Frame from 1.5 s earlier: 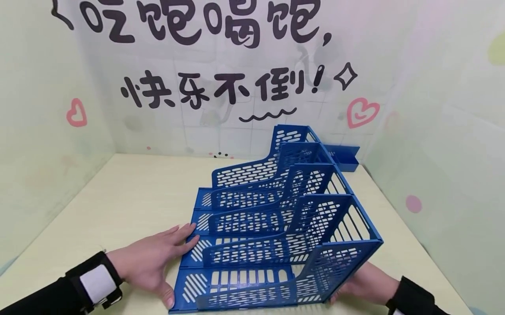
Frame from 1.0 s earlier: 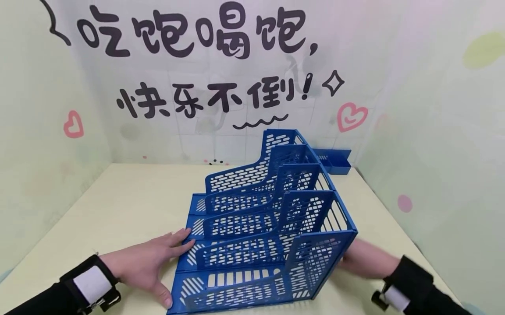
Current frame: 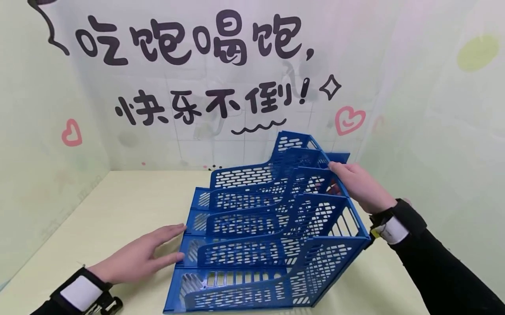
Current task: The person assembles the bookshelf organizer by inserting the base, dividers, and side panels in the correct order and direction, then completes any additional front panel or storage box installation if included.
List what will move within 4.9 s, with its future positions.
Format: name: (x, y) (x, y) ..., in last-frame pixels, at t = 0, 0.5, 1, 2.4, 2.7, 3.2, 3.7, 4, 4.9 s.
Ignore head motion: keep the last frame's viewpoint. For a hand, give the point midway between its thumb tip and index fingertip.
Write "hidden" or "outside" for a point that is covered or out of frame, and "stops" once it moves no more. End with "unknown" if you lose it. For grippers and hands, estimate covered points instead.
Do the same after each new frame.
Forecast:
blue slotted file organizer: (270, 226) (266, 217) (249, 213) (243, 206) stops
left hand: (178, 238) (164, 203) (174, 197) (184, 120) (189, 121) (185, 123) stops
right hand: (316, 169) (343, 207) (295, 289) (303, 118) (299, 125) (295, 126) (293, 127) (292, 127) (292, 131)

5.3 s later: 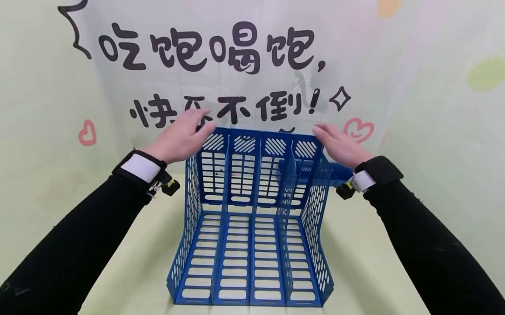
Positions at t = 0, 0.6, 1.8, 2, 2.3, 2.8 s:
left hand: (208, 120) (215, 136) (217, 148) (213, 147) (209, 144) (195, 136)
right hand: (301, 130) (291, 146) (289, 158) (292, 157) (293, 157) (317, 205)

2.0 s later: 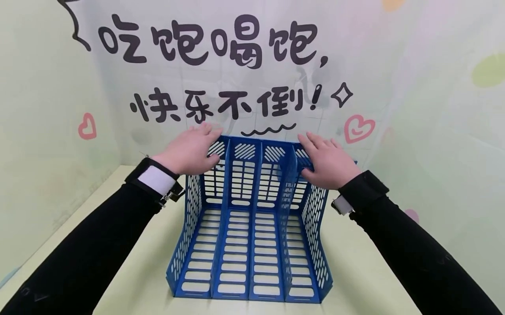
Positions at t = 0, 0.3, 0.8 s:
left hand: (214, 142) (210, 139) (196, 131)
right hand: (294, 153) (295, 153) (319, 201)

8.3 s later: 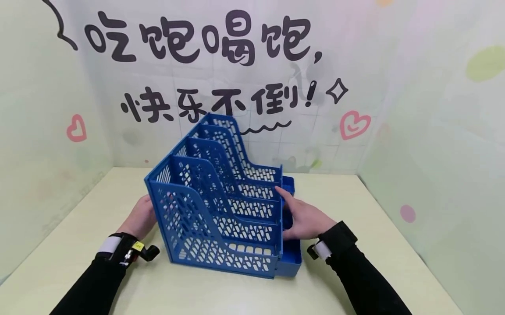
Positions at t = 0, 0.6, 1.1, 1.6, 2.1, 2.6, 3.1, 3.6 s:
blue slotted file organizer: (217, 206) (238, 189) (247, 177) (249, 170) (249, 170) (249, 171) (248, 173) (251, 163)
blue compartment storage tray: (290, 227) (286, 236) (259, 235) (247, 231) (247, 230) (248, 232) (246, 235) (250, 217)
right hand: (269, 210) (273, 217) (249, 228) (297, 194) (291, 203) (291, 204) (293, 212) (293, 209)

